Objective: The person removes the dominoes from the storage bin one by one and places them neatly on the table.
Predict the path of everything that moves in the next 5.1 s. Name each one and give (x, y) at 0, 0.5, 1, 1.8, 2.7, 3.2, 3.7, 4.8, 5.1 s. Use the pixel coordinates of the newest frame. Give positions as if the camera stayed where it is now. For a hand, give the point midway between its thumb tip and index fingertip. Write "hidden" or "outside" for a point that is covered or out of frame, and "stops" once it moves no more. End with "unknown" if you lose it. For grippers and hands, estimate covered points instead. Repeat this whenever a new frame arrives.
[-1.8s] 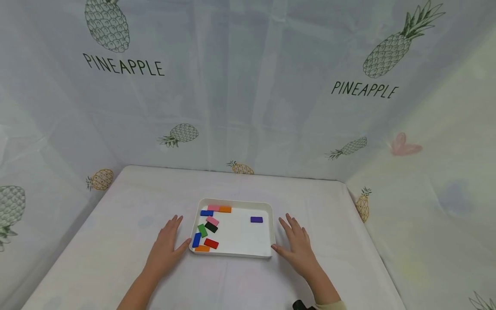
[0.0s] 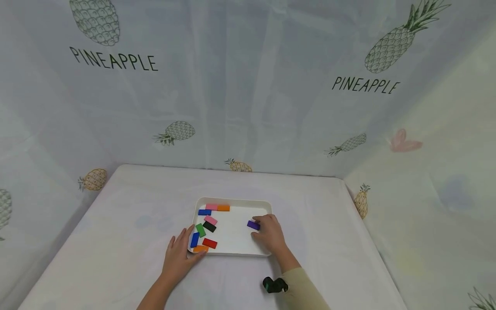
purple domino: (253, 225) (251, 229) (250, 230) (252, 230) (279, 217) stops
right hand: (254, 229) (251, 232) (250, 234) (252, 234) (281, 221) (283, 222) (283, 223) (275, 212) (258, 217)

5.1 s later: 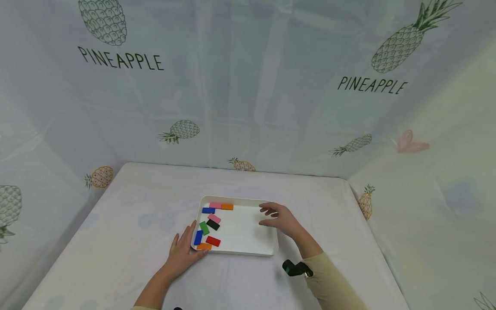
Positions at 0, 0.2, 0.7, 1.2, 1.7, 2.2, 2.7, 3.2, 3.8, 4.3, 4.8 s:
pink domino: (215, 219) (215, 219) (215, 219) (215, 219) (214, 219) (213, 225) (215, 228) (215, 228) (218, 230) (235, 228) (250, 221)
right hand: (261, 217) (249, 221) (226, 224) (216, 224) (213, 227) (213, 229) (214, 230) (213, 231) (216, 234) (233, 232) (249, 225)

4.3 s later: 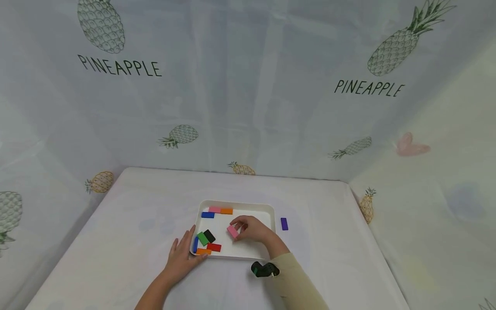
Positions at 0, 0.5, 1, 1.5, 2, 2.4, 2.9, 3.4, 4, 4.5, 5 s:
pink domino: (233, 232) (249, 225) (275, 221) (291, 220) stops
right hand: (231, 236) (248, 229) (275, 224) (292, 222) (296, 225) (296, 226) (295, 226) (295, 227) (297, 224) (287, 220) (258, 225)

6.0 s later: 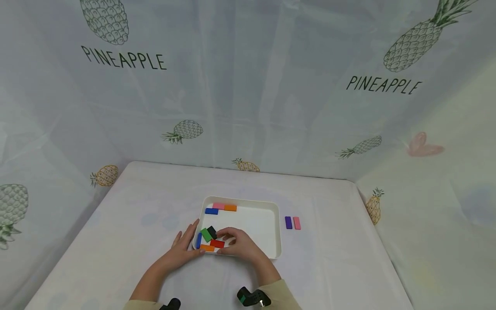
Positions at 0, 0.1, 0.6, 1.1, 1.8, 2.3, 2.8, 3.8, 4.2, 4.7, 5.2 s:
red domino: (217, 244) (217, 244) (217, 245) (218, 246) (222, 250) (223, 251) (229, 251) (250, 244) (270, 238) (289, 233) (304, 229)
right hand: (216, 247) (215, 248) (214, 255) (214, 254) (215, 258) (217, 259) (224, 261) (248, 246) (268, 240) (290, 235) (305, 232)

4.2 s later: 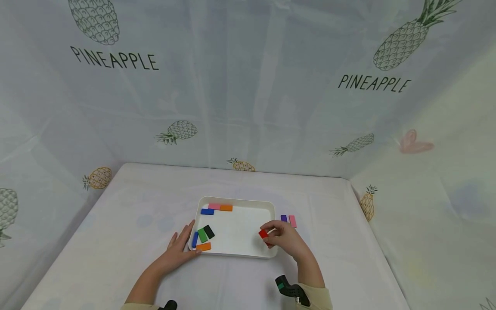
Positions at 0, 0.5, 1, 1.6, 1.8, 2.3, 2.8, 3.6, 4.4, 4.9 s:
red domino: (265, 237) (284, 231) (299, 227) (304, 223) stops
right hand: (264, 238) (285, 234) (300, 230) (306, 226) (304, 226) (303, 224) (303, 224) (303, 223) (294, 227) (268, 228)

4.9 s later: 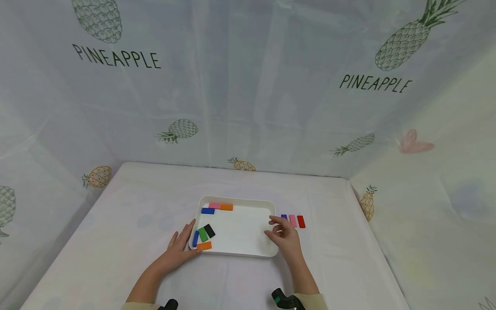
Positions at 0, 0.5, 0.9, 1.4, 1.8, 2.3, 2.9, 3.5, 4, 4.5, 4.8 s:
blue domino: (195, 239) (195, 239) (195, 239) (195, 239) (195, 239) (195, 238) (195, 237) (204, 236) (216, 236) (203, 243) (203, 243)
right hand: (269, 228) (232, 232) (209, 240) (199, 239) (196, 241) (194, 243) (195, 241) (204, 240) (218, 233) (208, 243) (202, 247)

